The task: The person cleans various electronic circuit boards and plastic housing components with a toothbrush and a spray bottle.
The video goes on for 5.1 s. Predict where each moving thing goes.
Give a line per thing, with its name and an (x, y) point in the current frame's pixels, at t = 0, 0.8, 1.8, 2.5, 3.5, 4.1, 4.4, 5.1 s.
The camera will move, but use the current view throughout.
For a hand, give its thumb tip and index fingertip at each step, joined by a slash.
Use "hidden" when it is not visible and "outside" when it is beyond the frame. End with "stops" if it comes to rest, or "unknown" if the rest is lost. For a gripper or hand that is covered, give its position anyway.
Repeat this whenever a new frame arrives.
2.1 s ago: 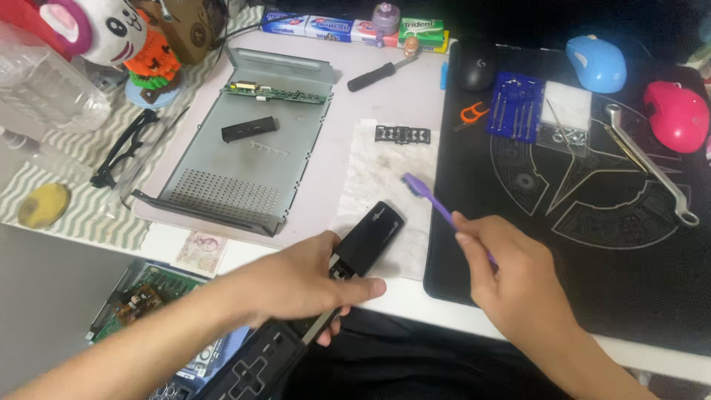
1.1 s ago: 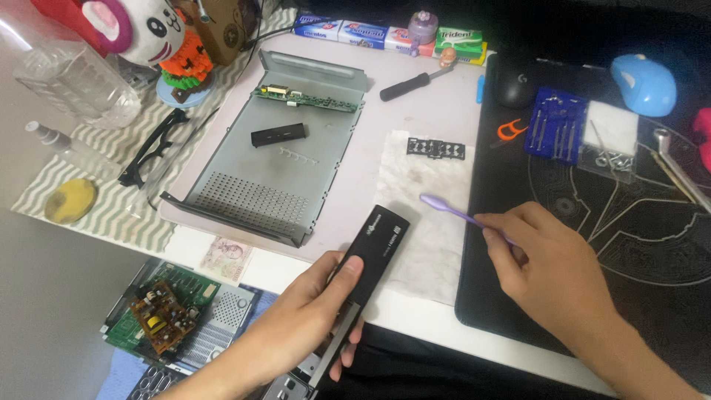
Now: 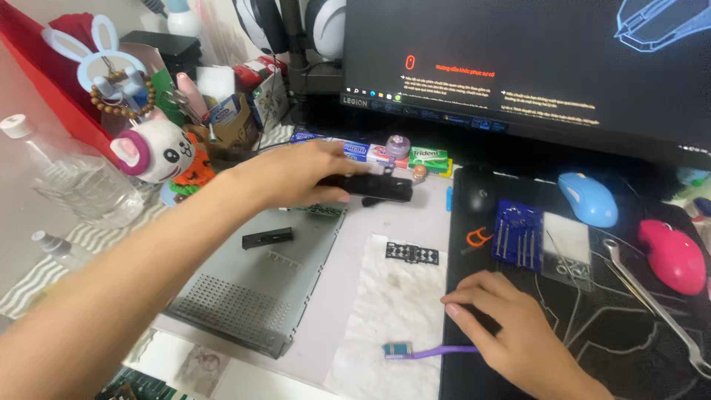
purple toothbrush: (442, 350) (442, 350) (442, 350) (444, 346) (454, 322) (449, 320) (466, 319) (455, 316)
long black plastic front panel: (339, 183) (342, 160) (339, 169) stops
black plastic button strip: (412, 253) (412, 253) (412, 253) (421, 280) (402, 327) (405, 335) (402, 330) (391, 326)
left hand: (346, 197)/(371, 170) (356, 185)/(376, 160) (416, 239)/(418, 220) (432, 297)/(434, 274) (423, 350)/(384, 268) (418, 361)/(386, 277) (414, 355)/(379, 275) (396, 348)/(375, 288)
right hand: (453, 310)/(440, 305) (441, 321)/(437, 318) (461, 311)/(452, 299) (452, 372)/(447, 343) (434, 361)/(452, 348) (442, 321)/(431, 305) (451, 327)/(441, 311) (432, 322)/(419, 310)

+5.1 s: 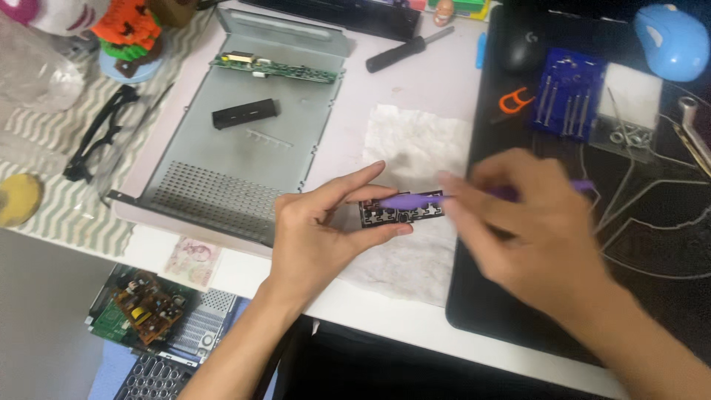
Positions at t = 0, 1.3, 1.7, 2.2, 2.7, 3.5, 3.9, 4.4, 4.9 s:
purple toothbrush: (480, 194) (478, 195) (476, 196) (469, 204) (504, 189) (495, 193) (492, 195) (474, 201) (515, 175)
black plastic button strip: (401, 209) (396, 194) (396, 194) (402, 192) (387, 207) (406, 207) (401, 212) (395, 192) (383, 195)
left hand: (407, 233)/(381, 164) (406, 220)/(384, 166) (406, 218)/(388, 179) (403, 215)/(393, 183) (401, 225)/(389, 210) (372, 175)/(426, 182) (346, 155)/(422, 188) (362, 172)/(404, 168) (358, 173)/(401, 176)
right hand: (451, 203)/(437, 188) (441, 202)/(431, 185) (441, 205)/(431, 182) (432, 216)/(421, 188) (466, 205)/(461, 182) (467, 195)/(485, 196) (460, 198)/(471, 203) (433, 211)/(447, 217) (506, 180)/(531, 198)

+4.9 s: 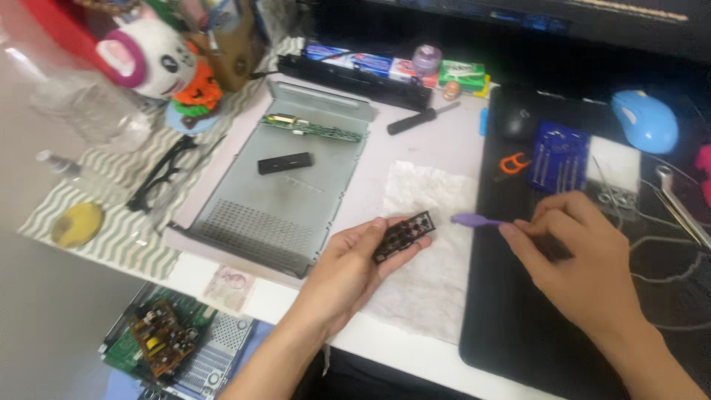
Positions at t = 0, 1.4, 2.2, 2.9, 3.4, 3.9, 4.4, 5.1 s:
purple toothbrush: (513, 226) (510, 229) (507, 231) (529, 239) (506, 262) (514, 234) (499, 250) (543, 210)
black plastic button strip: (402, 237) (395, 71) hidden hidden hidden hidden hidden hidden
small dark rectangular plastic cover: (284, 163) (284, 163) (286, 157) (433, 243) (450, 241) (446, 233) (437, 227) (443, 240)
left hand: (382, 217)/(416, 222) (385, 79)/(398, 58) (303, 179)/(303, 145) (416, 230)/(435, 227) (428, 226)/(451, 226) (427, 217)/(452, 216) (422, 214)/(449, 210) (430, 223)/(463, 224)
right hand: (506, 230)/(528, 245) (504, 241)/(501, 227) (501, 242)/(500, 231) (518, 244)/(517, 237) (470, 269)/(482, 267) (479, 236)/(494, 241) (458, 263)/(471, 261) (512, 204)/(528, 213)

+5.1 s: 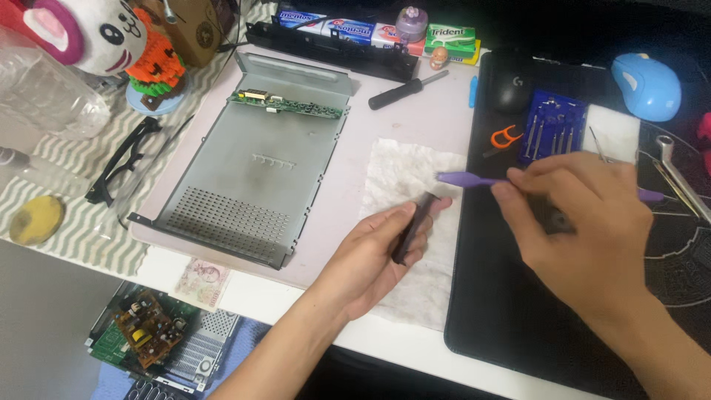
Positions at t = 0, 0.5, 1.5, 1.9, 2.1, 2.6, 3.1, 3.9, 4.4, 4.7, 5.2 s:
purple toothbrush: (533, 187) (519, 192) (502, 235) (504, 196) (508, 191) (498, 209) (502, 192) (477, 187) (467, 195) (485, 173) (441, 210)
small dark rectangular plastic cover: (413, 228) (406, 216) (406, 219) (410, 229) (421, 226) (406, 223) (412, 232) (403, 226) (401, 224) (398, 224) (396, 227)
left hand: (411, 204)/(448, 203) (405, 192)/(447, 190) (400, 194)/(424, 174) (399, 203)/(428, 185) (402, 204)/(427, 176) (374, 190)/(420, 179) (405, 204)/(432, 190) (396, 199)/(424, 186) (391, 200)/(417, 187) (386, 198)/(413, 182) (385, 208)/(389, 184)
right hand: (500, 181)/(516, 190) (504, 194)/(517, 198) (462, 240)/(472, 240) (459, 211)/(469, 199) (469, 190)/(479, 198) (451, 212)/(462, 215) (449, 227)/(461, 220) (442, 223)/(437, 217) (437, 221)/(430, 217) (457, 194)/(465, 187) (416, 225)/(404, 209)

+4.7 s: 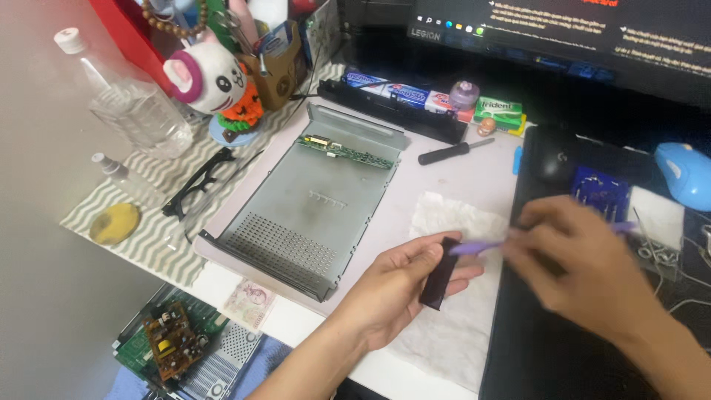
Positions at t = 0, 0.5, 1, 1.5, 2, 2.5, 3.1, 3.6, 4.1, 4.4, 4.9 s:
purple toothbrush: (533, 238) (487, 266) (511, 122) (497, 119) (529, 280) (539, 302) (542, 312) (522, 279) (540, 303) (528, 334) (534, 319)
small dark rectangular plastic cover: (440, 273) (436, 276) (450, 129) hidden hidden hidden hidden hidden hidden hidden hidden
small clear plastic strip: (325, 199) (325, 199) (362, 221) (408, 250) (469, 288) (471, 290) (458, 274) (457, 275) (462, 281) (474, 281) hidden
left hand: (437, 247)/(461, 236) (436, 256)/(437, 234) (324, 212)/(336, 201) (356, 202)/(356, 200) (467, 287)/(477, 279) (466, 295)/(475, 263) (454, 280)/(453, 259) (457, 282)/(459, 260) (450, 272)/(456, 253) (463, 283)/(467, 263) (467, 291)/(456, 239)
right hand: (504, 253)/(513, 247) (461, 277)/(449, 260) (463, 121)/(470, 131) (474, 123)/(488, 118) (528, 287)/(524, 281) (529, 310)/(526, 304) (536, 319)/(534, 312) (522, 283)/(521, 278) (529, 308)/(532, 300) (488, 308)/(490, 306) (498, 282)/(505, 281)

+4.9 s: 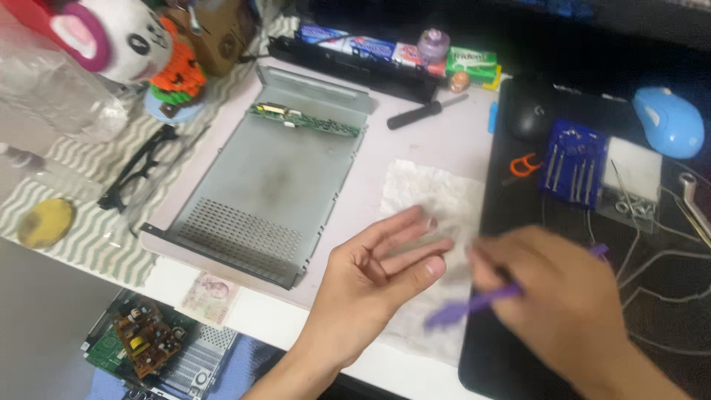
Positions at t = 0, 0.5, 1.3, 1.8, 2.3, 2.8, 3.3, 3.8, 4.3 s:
purple toothbrush: (511, 290) (446, 154) (518, 225) (456, 226) (510, 264) (525, 272) (498, 249) (519, 257) (523, 259)
narrow green display circuit board: (306, 120) (306, 120) (305, 121) (395, 237) (421, 226) (414, 253) (413, 270) (418, 283) (420, 289)
left hand: (438, 268)/(427, 210) (303, 172)/(320, 164) (287, 132)/(316, 102) (347, 214)/(422, 177) (375, 202)/(415, 210) (418, 251)/(438, 221) (425, 266)/(438, 273) (427, 276)/(448, 272) (429, 281)/(452, 280)
right hand: (472, 253)/(480, 252) (445, 158)/(441, 148) (496, 232)/(491, 209) (423, 244)/(464, 262) (451, 272)/(429, 272) (463, 284)/(461, 270) (452, 267)/(446, 269) (454, 280)/(453, 283) (455, 284)/(453, 292)

